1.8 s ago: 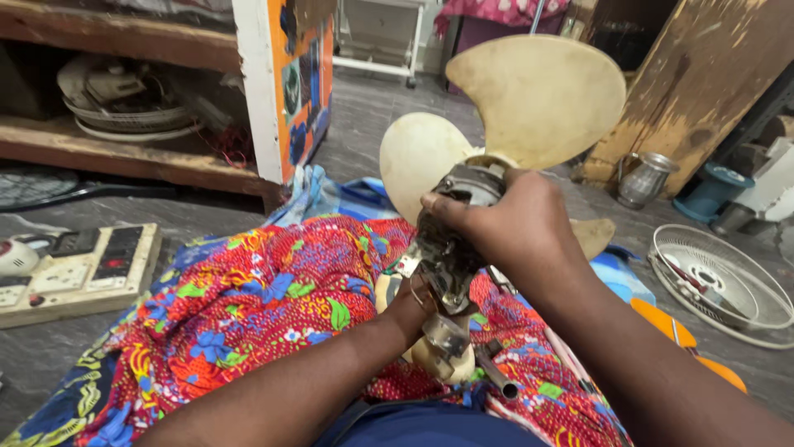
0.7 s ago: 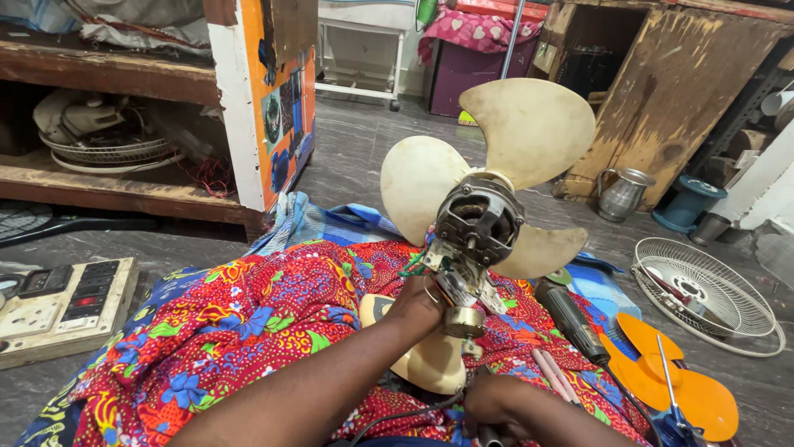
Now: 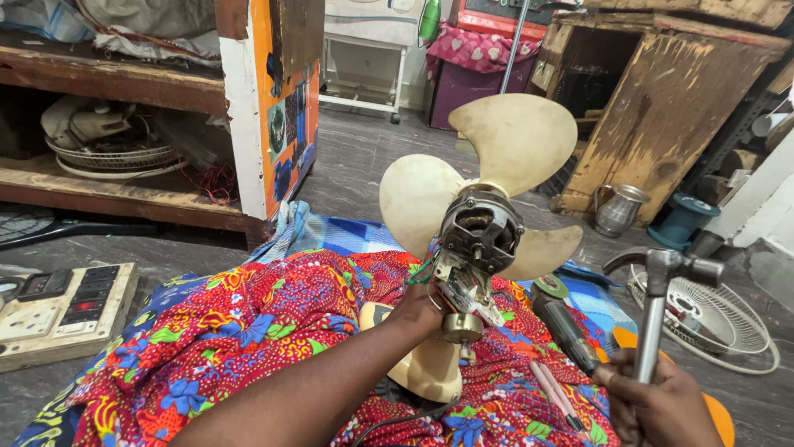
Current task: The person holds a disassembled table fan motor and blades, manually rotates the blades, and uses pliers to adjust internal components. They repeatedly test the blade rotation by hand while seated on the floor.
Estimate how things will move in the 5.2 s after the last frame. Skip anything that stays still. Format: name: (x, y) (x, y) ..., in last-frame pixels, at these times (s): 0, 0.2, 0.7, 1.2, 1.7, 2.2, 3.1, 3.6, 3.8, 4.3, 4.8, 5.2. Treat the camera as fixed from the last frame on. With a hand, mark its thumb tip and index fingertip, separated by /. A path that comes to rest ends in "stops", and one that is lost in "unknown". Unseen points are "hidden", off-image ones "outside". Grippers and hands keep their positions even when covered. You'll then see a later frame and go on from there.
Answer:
cream table fan with exposed motor: (480, 231) (479, 228) (476, 225) (469, 229) (461, 235) (456, 235) (451, 242) (456, 236) (455, 242) (452, 247) stops
metal claw hammer: (651, 317) (671, 304) (492, 329) (479, 321) (472, 356) (466, 365) (464, 355) (456, 365) (464, 388) (492, 419) (461, 408) (461, 408)
left hand: (459, 292)/(464, 280) (450, 264)/(461, 254) (448, 248)/(463, 246) (454, 331)/(460, 305) (442, 293)/(452, 288) (441, 284)/(449, 289) (444, 324)/(446, 288) (441, 309)/(443, 307) (432, 273)/(449, 272) (443, 244)/(466, 227) (447, 247)/(468, 223) (448, 255)/(469, 226)
right hand: (606, 378)/(619, 364) (635, 353)/(640, 365) (513, 379)/(545, 386) (486, 357)/(523, 381) (485, 377)/(519, 386) (480, 394)/(508, 395) (470, 379)/(503, 392) (464, 396)/(498, 409) (491, 424)/(520, 420) (523, 407)/(543, 386) (474, 339)/(477, 308) (545, 264)/(560, 218)

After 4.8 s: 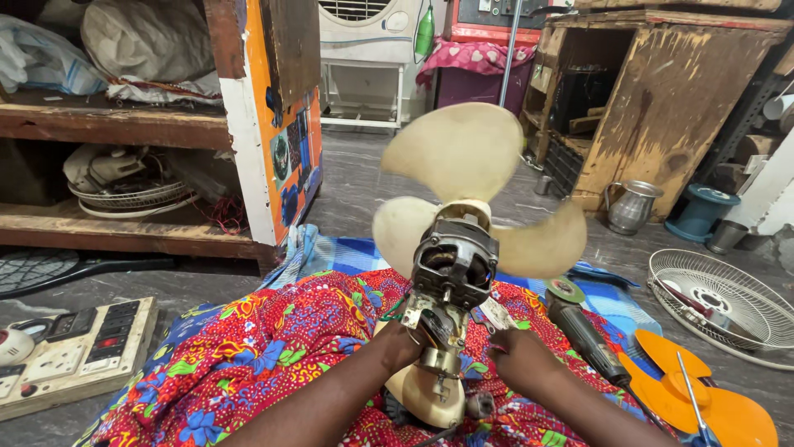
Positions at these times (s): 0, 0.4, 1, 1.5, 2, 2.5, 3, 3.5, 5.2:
cream table fan with exposed motor: (455, 261) (453, 263) (467, 265) (432, 279) (424, 292) (424, 272) (434, 275) (435, 274) (446, 275)
left hand: (451, 261)/(471, 235) (454, 269)/(473, 238) (470, 276)/(488, 238) (389, 270)/(402, 245) (397, 249)/(400, 244) (409, 232)/(411, 224) (426, 250)/(425, 228) (429, 252)/(435, 222) (444, 249)/(452, 229)
right hand: (491, 350)/(492, 318) (555, 270)/(565, 223) (544, 226)/(552, 165) (523, 208)/(525, 151) (525, 271)/(548, 222) (525, 280)/(537, 247) (528, 229)/(534, 167) (537, 249)/(549, 196) (484, 372)/(491, 367)

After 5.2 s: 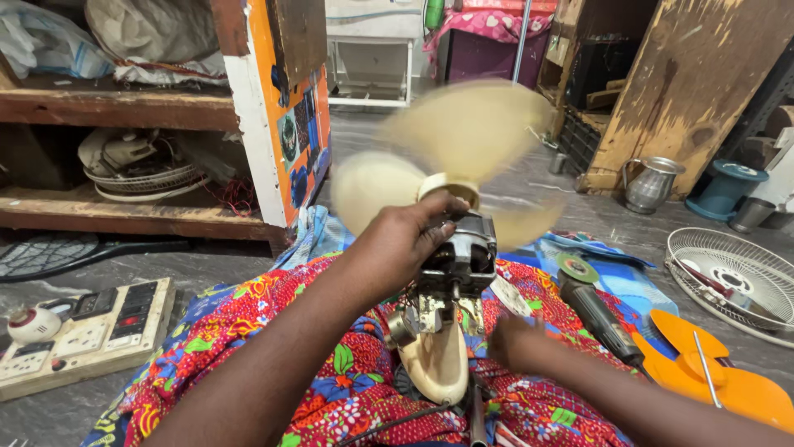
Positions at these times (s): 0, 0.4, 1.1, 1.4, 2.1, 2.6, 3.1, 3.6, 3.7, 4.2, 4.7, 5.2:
cream table fan with exposed motor: (457, 255) (456, 256) (456, 264) (458, 265) (470, 279) (462, 271) (470, 271) (481, 278) (480, 277) (483, 274) stops
left hand: (455, 228)/(462, 208) (455, 233)/(464, 211) (457, 245)/(468, 218) (456, 247)/(469, 223) (459, 263)/(479, 241) (475, 271)/(474, 226) (464, 316)/(477, 232) (470, 329)/(487, 217) (465, 328)/(480, 222) (463, 318)/(492, 233) (464, 313)/(500, 235) (462, 314)/(502, 237)
right hand: (494, 351)/(501, 346) (540, 211)/(528, 162) (522, 241)/(518, 202) (459, 312)/(445, 283) (526, 276)/(526, 274) (588, 294)/(600, 318) (540, 276)/(528, 241) (569, 253)/(543, 215) (571, 283)/(551, 207) (571, 274)/(552, 215) (612, 228)/(606, 224) (578, 257)/(569, 231)

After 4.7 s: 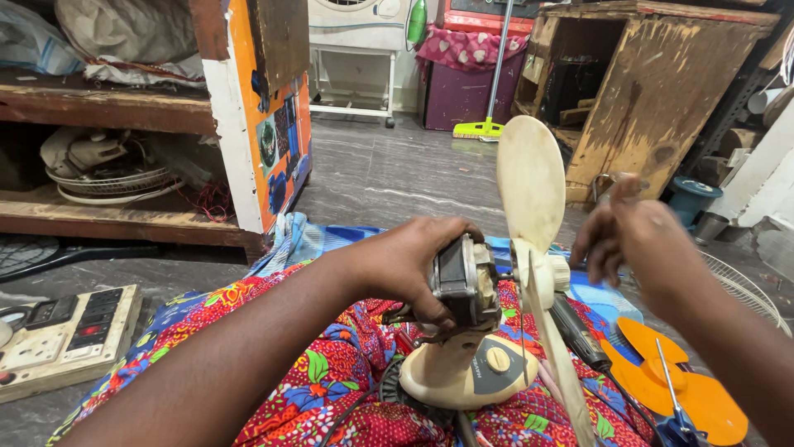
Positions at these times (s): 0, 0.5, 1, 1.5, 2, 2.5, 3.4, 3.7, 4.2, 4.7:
cream table fan with exposed motor: (465, 282) (464, 281) (463, 281) (467, 282) (470, 279) (469, 279) (463, 255) stops
left hand: (440, 321)/(476, 244) (438, 322)/(477, 246) (439, 320)/(474, 247) (444, 321)/(479, 245) (447, 323)/(484, 247) (446, 318)/(483, 247) (457, 291)/(456, 207) stops
right hand: (582, 238)/(576, 235) (550, 266)/(541, 241) (558, 299)/(541, 245) (575, 287)/(567, 242) (565, 284)/(556, 224) (568, 275)/(566, 213) (545, 268)/(535, 248) (544, 219)/(538, 260) (545, 266)/(528, 213) (552, 248)/(543, 214)

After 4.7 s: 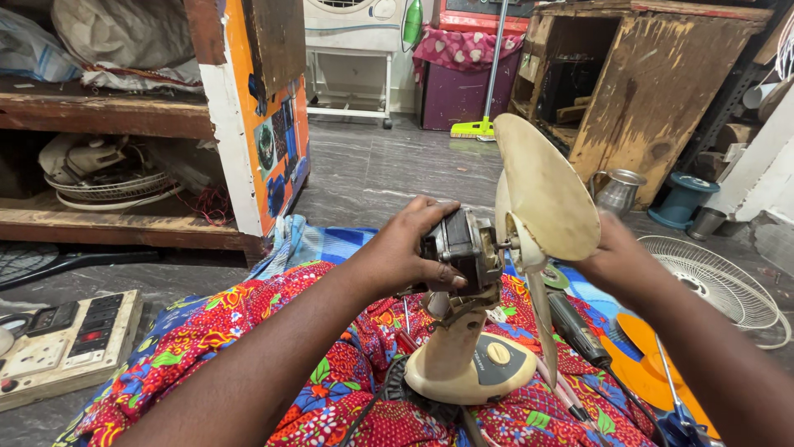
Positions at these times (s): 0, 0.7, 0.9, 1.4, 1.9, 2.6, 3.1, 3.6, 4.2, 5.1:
left hand: (457, 287)/(458, 205) (454, 288)/(457, 211) (454, 284)/(460, 212) (455, 286)/(459, 216) (457, 296)/(467, 219) (461, 274)/(449, 206) (462, 279)/(454, 214) (464, 285)/(456, 214) (466, 289)/(465, 219) (464, 292)/(463, 220)
right hand: (551, 246)/(541, 212) (542, 252)/(527, 241) (532, 277)/(536, 233) (532, 270)/(530, 231) (540, 257)/(538, 234) (563, 238)/(557, 235) (522, 221)/(515, 213) (535, 236)/(525, 226) (538, 180)/(518, 182) (551, 215)/(530, 205)

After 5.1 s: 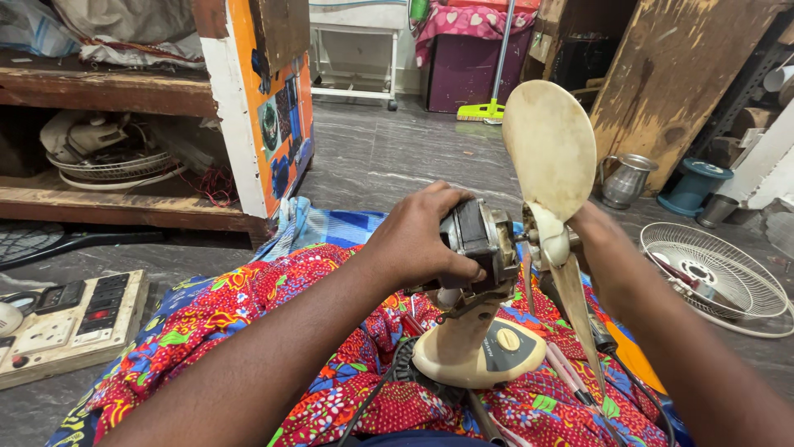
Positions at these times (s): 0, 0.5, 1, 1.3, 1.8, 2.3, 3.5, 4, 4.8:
cream table fan with exposed motor: (480, 245) (483, 246) (484, 246) (486, 248) (501, 239) (494, 240) (488, 244) (484, 241) (474, 240)
left hand: (471, 276)/(472, 203) (476, 277)/(472, 203) (477, 278)/(466, 205) (482, 280)/(471, 208) (503, 268)/(481, 211) (529, 265)/(455, 217) (478, 260)/(490, 198) (473, 250)/(488, 187) (483, 237)/(480, 189)
right hand: (562, 199)/(540, 189) (543, 213)/(541, 216) (547, 212)/(534, 208) (553, 210)/(538, 209) (559, 204)/(558, 195) (581, 252)/(607, 186) (504, 266)/(520, 224) (492, 260)/(508, 214) (594, 332)/(595, 317)

